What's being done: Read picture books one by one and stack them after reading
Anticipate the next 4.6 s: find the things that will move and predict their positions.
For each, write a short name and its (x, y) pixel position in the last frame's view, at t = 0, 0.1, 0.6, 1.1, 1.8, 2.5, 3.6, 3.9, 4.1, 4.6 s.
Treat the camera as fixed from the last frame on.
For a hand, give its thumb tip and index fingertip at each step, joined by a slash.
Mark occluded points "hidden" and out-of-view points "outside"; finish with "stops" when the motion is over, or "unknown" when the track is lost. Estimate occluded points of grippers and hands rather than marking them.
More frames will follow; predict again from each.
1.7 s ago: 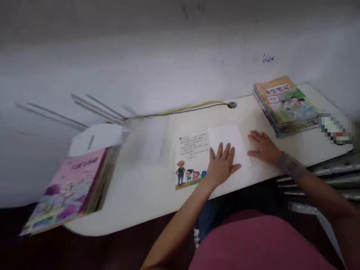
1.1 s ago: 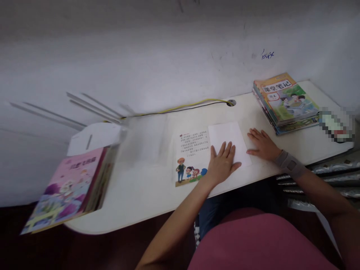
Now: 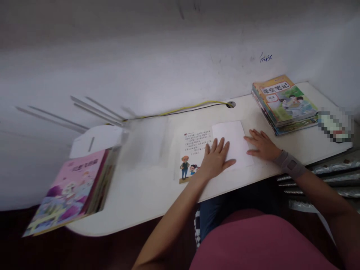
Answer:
yellow picture book with a little house: (215, 151) (214, 151) (215, 150) (216, 151) (213, 150) (217, 151) (220, 150) (220, 150) (221, 150) (224, 150)
left hand: (236, 161)/(229, 142) (234, 161)/(229, 143) (238, 159)/(234, 144) (196, 166)/(185, 152) (200, 169)/(187, 153) (200, 169)/(187, 154) (200, 169)/(188, 154) (200, 169)/(188, 155) (199, 168)/(188, 155) (196, 166)/(189, 155)
right hand: (247, 152)/(244, 138) (247, 152)/(244, 138) (246, 151)/(244, 138) (237, 155)/(232, 144) (211, 179)/(211, 156) (215, 178)/(214, 155) (219, 176)/(217, 154) (220, 177)/(219, 154) (221, 175)/(220, 153) (224, 173)/(223, 153)

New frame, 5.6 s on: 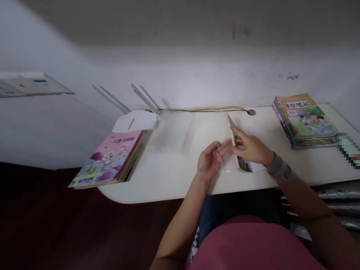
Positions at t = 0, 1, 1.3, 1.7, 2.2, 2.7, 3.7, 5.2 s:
yellow picture book with a little house: (238, 146) (257, 147) (255, 143) (251, 145) (249, 147) (246, 148) stops
clear plastic book cover: (228, 155) (222, 152) (222, 150) (220, 150) (215, 148) (213, 147) (212, 147) (208, 147)
left hand: (217, 143)/(219, 146) (248, 169)/(239, 153) (250, 170)/(240, 153) (246, 171)/(240, 156) (219, 161)/(214, 149) (226, 164)/(215, 152) stops
right hand: (232, 147)/(228, 128) (278, 151)/(272, 148) (270, 144)/(266, 134) (234, 150)/(230, 139) (230, 151)/(226, 144) (229, 135)/(229, 121) (232, 139)/(230, 131) (230, 155)/(231, 136)

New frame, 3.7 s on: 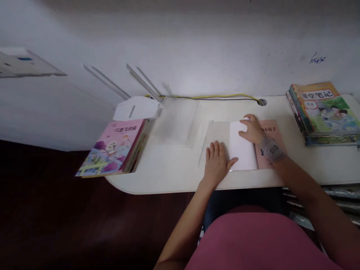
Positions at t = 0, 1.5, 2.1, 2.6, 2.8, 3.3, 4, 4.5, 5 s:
clear plastic book cover: (218, 140) (215, 139) (213, 139) (213, 143) (215, 146) (215, 146) (215, 142) (224, 148) (261, 145)
left hand: (236, 159)/(221, 143) (235, 159)/(222, 143) (235, 161)/(223, 142) (246, 162)/(234, 142) (257, 164)/(251, 148) (251, 164)/(244, 149) (221, 158)/(211, 144) (208, 155)/(217, 157) (270, 148)/(262, 131)
right hand: (240, 132)/(238, 123) (238, 150)/(240, 129) (234, 152)/(235, 132) (238, 139)/(239, 123) (239, 138)/(239, 123) (239, 143)/(237, 128) (234, 146)/(235, 135) (237, 176)/(237, 155) unknown

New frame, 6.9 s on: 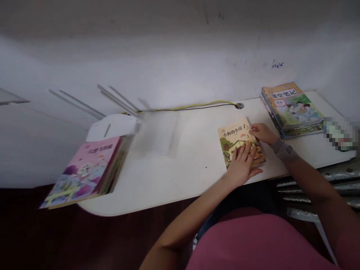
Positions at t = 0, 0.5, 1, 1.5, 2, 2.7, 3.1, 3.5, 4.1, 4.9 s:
yellow picture book with a little house: (241, 145) (225, 152) (224, 153) (223, 153) (225, 153) (236, 151) (241, 149) (238, 150) (240, 148) (258, 116)
clear plastic book cover: (241, 145) (199, 151) (199, 157) (201, 153) (202, 159) (220, 146) (241, 149) (238, 150) (240, 148) (257, 116)
left hand: (261, 170)/(254, 147) (205, 173)/(192, 156) (189, 174)/(180, 159) (221, 182)/(205, 165) (202, 188)/(199, 173) (214, 163)/(215, 150) (262, 167)/(262, 154) (266, 190)/(262, 165) (234, 159)/(233, 147) (250, 128)/(246, 121)
right hand: (248, 132)/(248, 134) (206, 166)/(200, 156) (205, 162)/(201, 152) (193, 177)/(183, 167) (186, 135)/(186, 126) (217, 102)/(215, 97) (253, 136)/(249, 127) (241, 153)/(234, 143) (240, 139)/(241, 127) (259, 149)/(254, 140)

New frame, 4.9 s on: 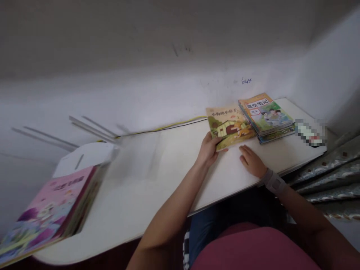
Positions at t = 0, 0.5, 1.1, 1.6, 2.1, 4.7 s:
yellow picture book with a little house: (231, 127) (261, 107) stops
pink picture book with a cat: (48, 211) (48, 211) (48, 211) (48, 211) (48, 211) (166, 147)
clear plastic book cover: (231, 127) (261, 107) stops
clear plastic book cover: hidden hidden hidden (128, 164) (155, 164) (185, 191)
left hand: (225, 139)/(221, 133) (262, 103)/(263, 103) (197, 137)/(200, 131) (137, 172)/(138, 173) (175, 163)/(182, 157) (143, 182)/(145, 184)
right hand: (241, 157)/(236, 149) (238, 161)/(235, 154) (239, 162)/(235, 155) (240, 163)/(237, 155) (200, 182)/(205, 156) (209, 190)/(209, 162)

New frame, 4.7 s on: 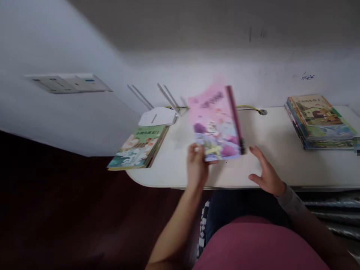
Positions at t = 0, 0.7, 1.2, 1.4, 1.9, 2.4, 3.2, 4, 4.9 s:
pink picture book with a cat: (215, 124) (258, 141) (225, 146) (227, 147) (228, 147) (226, 148) (237, 143) (232, 146) (233, 147)
clear plastic book cover: (229, 164) (232, 145) (232, 146) (231, 147) (232, 147) (231, 148) (243, 146) (240, 145) (240, 146)
left hand: (204, 145)/(202, 148) (230, 156)/(225, 146) (215, 161)/(219, 150) (213, 164)/(218, 153) (206, 164)/(210, 155) (206, 163)/(210, 155) (271, 163)/(272, 145) (267, 166)/(266, 152) (271, 168)/(267, 152)
right hand: (249, 172)/(255, 148) (260, 156)/(259, 151) (216, 159)/(211, 148) (210, 164)/(211, 151) (214, 170)/(213, 154) (216, 169)/(214, 156) (263, 157)/(262, 162) (271, 159)/(268, 150) (273, 157)/(270, 148)

